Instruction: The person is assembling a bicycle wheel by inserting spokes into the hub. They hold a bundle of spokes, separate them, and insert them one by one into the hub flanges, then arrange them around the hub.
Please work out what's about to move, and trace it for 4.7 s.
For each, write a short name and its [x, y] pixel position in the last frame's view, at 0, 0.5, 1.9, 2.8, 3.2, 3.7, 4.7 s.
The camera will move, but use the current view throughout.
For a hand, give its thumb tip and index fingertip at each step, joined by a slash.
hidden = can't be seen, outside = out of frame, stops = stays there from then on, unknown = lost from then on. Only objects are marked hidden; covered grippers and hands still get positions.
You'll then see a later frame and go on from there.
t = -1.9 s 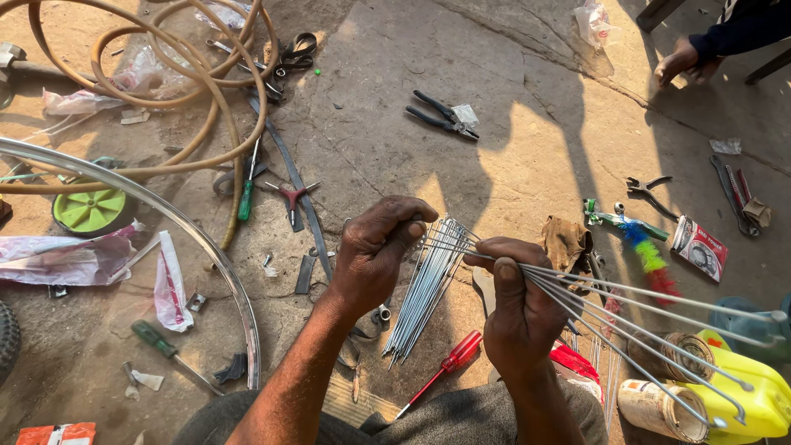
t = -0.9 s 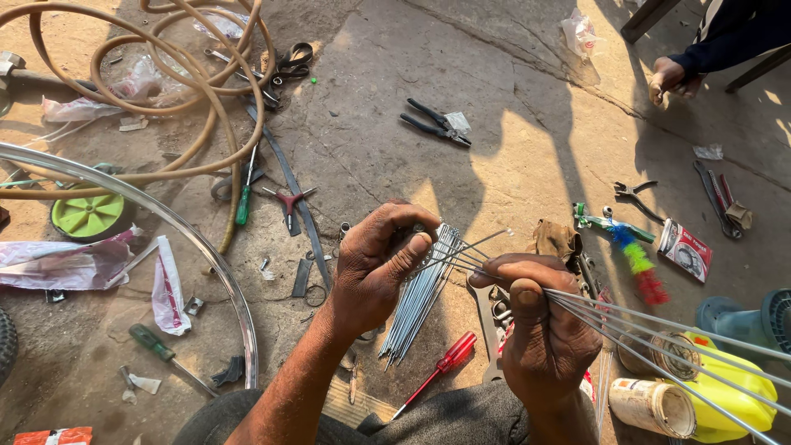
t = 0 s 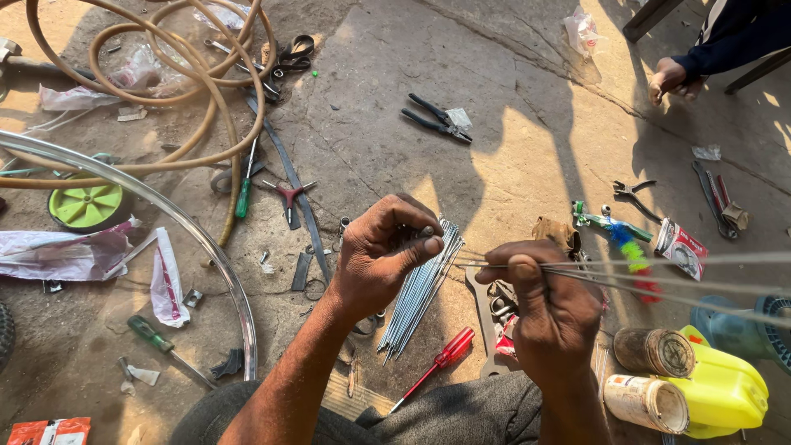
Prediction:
bunch of steel spokes: [581, 272] [579, 278] [579, 279] [487, 269] [581, 241] [576, 240] hidden
left hand: [440, 249]/[432, 234] [437, 245]/[433, 231] [436, 246]/[439, 230] [432, 238]/[440, 225] [429, 233]/[442, 221] [429, 234]/[441, 221] [448, 261]/[440, 246]
right hand: [522, 257]/[497, 255] [508, 269]/[487, 259] [523, 271]/[498, 261] [448, 279]/[450, 256] [511, 255]/[501, 233] [487, 252]/[477, 233] [422, 283]/[434, 296]

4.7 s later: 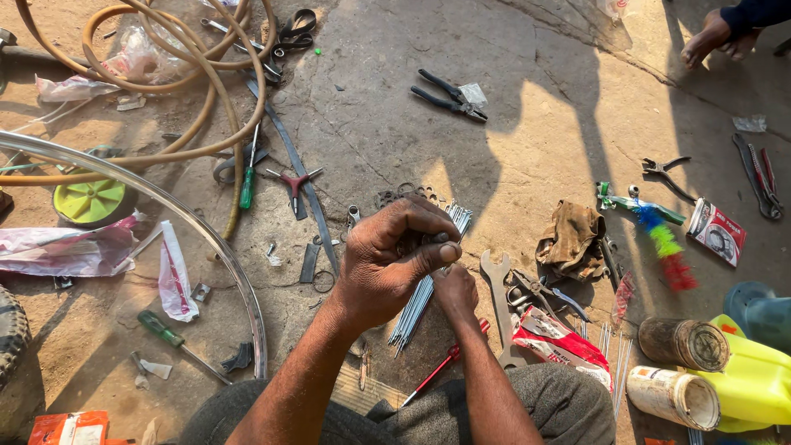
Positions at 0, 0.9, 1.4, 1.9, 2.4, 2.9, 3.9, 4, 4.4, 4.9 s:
silver bicycle wheel hub: [420, 244] [412, 242] [409, 243] [413, 243] [412, 241] [412, 237] [397, 229] [397, 230] [401, 235] [402, 235]
bunch of steel spokes: hidden [607, 305] [595, 325] [611, 293] [483, 252] [597, 265] hidden hidden hidden hidden
bunch of steel spokes: hidden hidden hidden hidden hidden hidden [443, 277] [447, 284] [475, 269] [601, 345]
left hand: [454, 256]/[446, 239] [444, 237]/[452, 226] [446, 239]/[453, 225] [453, 247]/[454, 232] [439, 229]/[452, 219] [437, 231]/[449, 224] [421, 229]/[426, 216] [422, 230]/[427, 217] [431, 232]/[436, 222] [434, 231]/[439, 223]
right hand: [431, 270]/[443, 283] [637, 324]/[610, 300] [583, 327]/[568, 298] [586, 291]/[567, 282] [482, 271]/[483, 259] [565, 256]/[549, 240] [438, 271]/[440, 282] [444, 274]/[443, 282] [480, 268]/[470, 269] [578, 336]/[567, 307]

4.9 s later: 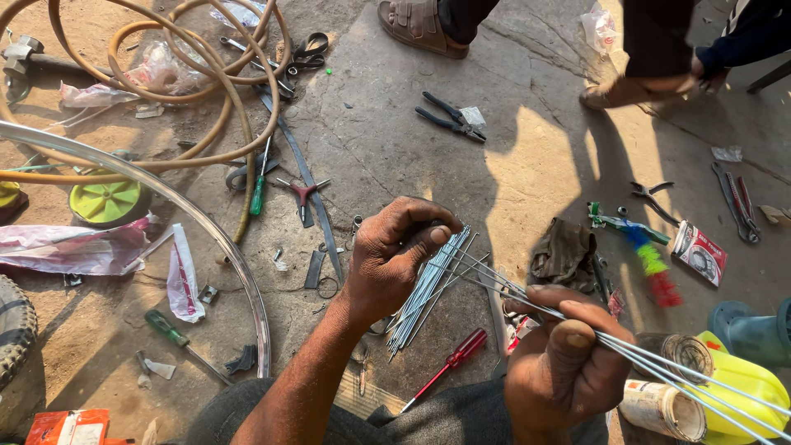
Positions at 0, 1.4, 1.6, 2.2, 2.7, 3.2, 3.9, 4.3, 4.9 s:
silver bicycle wheel hub: [417, 236] [417, 232] [419, 233] [415, 234] [421, 249] [414, 242] [423, 240] [429, 247] [452, 296]
bunch of steel spokes: [599, 336] [585, 270] [589, 259] [602, 232] [614, 203] hidden hidden hidden hidden
bunch of steel spokes: hidden hidden hidden hidden hidden hidden [456, 278] [495, 287] [548, 267]
left hand: [446, 233]/[450, 226] [440, 226]/[453, 220] [442, 228]/[453, 223] [440, 229]/[449, 222] [454, 246]/[464, 237] [452, 247]/[460, 230] [447, 242]/[442, 227] [458, 257]/[449, 240] [479, 290]/[482, 275]
right hand: [579, 327]/[568, 303] [545, 269]/[533, 253] [531, 254]/[522, 242] [506, 242]/[496, 233] [565, 207]/[549, 189] [458, 267]/[464, 288] [450, 276]/[451, 280] [478, 288]/[473, 285] [504, 284]/[490, 274]

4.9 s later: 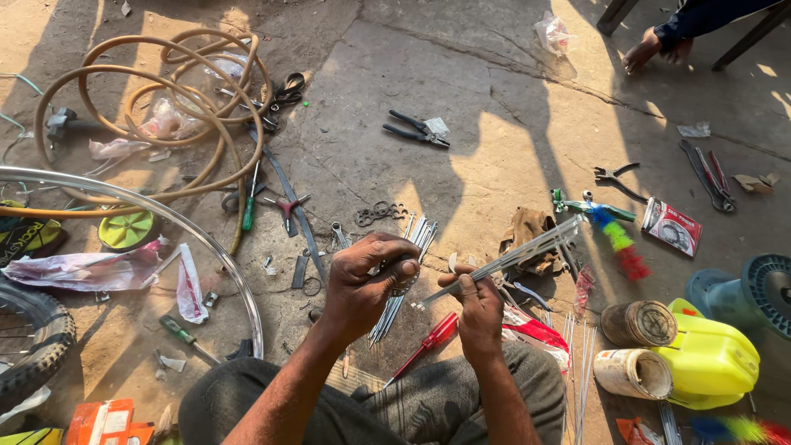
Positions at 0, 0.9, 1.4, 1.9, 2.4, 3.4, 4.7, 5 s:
silver bicycle wheel hub: [393, 274] [422, 292] stops
bunch of steel spokes: [504, 262] [610, 328] [601, 331] [613, 287] [607, 279] [615, 253] [608, 239] [597, 236]
left hand: [415, 269]/[417, 257] [465, 295]/[453, 281] [465, 289]/[452, 279] [464, 297]/[455, 282] [464, 299]/[457, 283] [457, 292]/[456, 280] [453, 282]/[453, 272] [452, 281]/[452, 271]
right hand: [466, 280]/[455, 272] [568, 318]/[554, 299] [543, 307]/[525, 291] [558, 277]/[542, 270] [551, 275]/[535, 265] [524, 266]/[512, 267] [523, 252]/[510, 255] [510, 257]/[496, 261]

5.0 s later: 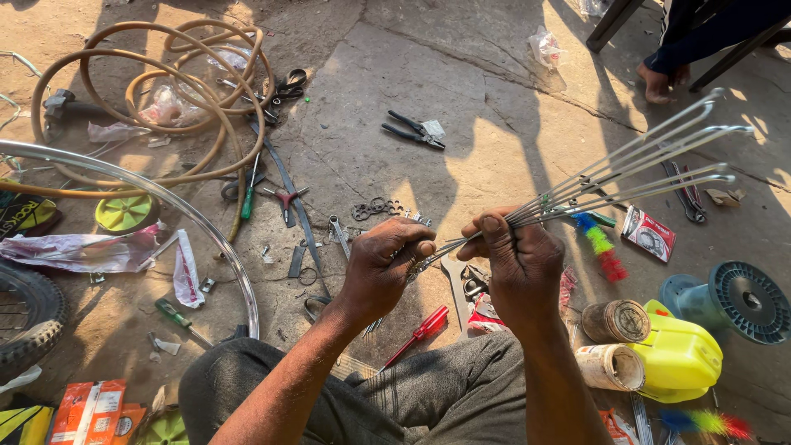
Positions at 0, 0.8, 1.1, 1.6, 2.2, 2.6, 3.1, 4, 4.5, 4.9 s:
bunch of steel spokes: [569, 195] [570, 193] [573, 186] [578, 175] [563, 175] [560, 179] [552, 170] [544, 170] [475, 195] [480, 165]
left hand: [434, 246]/[433, 238] [430, 243]/[428, 238] [432, 246]/[431, 239] [429, 241]/[429, 236] [428, 243]/[430, 237] [420, 238]/[418, 234] stops
right hand: [487, 219]/[475, 225] [494, 216]/[482, 218] [451, 236]/[464, 245] [499, 208]/[490, 211] [480, 209]/[476, 215] [481, 215]/[473, 223] [480, 204]/[477, 213] [471, 210]/[463, 215] [443, 221]/[450, 223] [458, 203]/[451, 202]

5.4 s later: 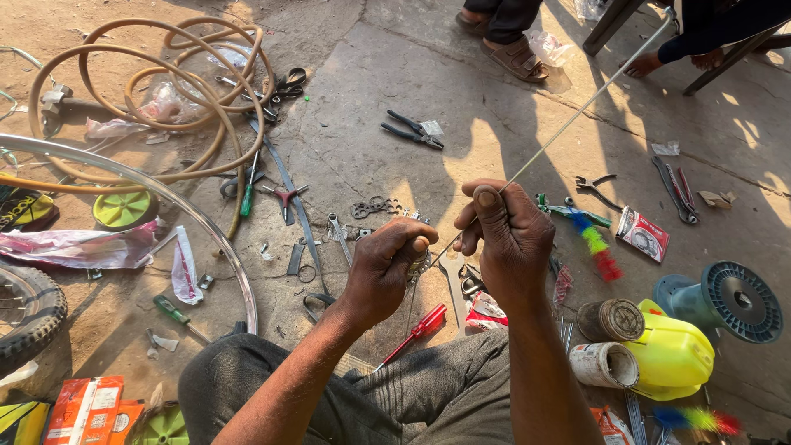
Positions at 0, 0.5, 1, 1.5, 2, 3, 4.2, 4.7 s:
silver bicycle wheel hub: [418, 260] [419, 260] [421, 259] [421, 254] [415, 256] [410, 246] [407, 244] [458, 218]
bunch of steel spokes: [525, 168] [450, 192] hidden hidden hidden hidden hidden hidden
left hand: [425, 240]/[432, 237] [429, 242]/[433, 237] [430, 234]/[437, 231] [432, 227]/[438, 223] [427, 222]/[435, 222] [417, 209]/[425, 211] [403, 211]/[407, 197] [432, 306]/[427, 295]
right hand: [485, 195]/[466, 192] [435, 214]/[435, 199] [411, 285]/[430, 225] [388, 294]/[406, 239] [389, 297]/[403, 243] [383, 292]/[404, 226] [409, 298]/[409, 268] [500, 253]/[487, 211]

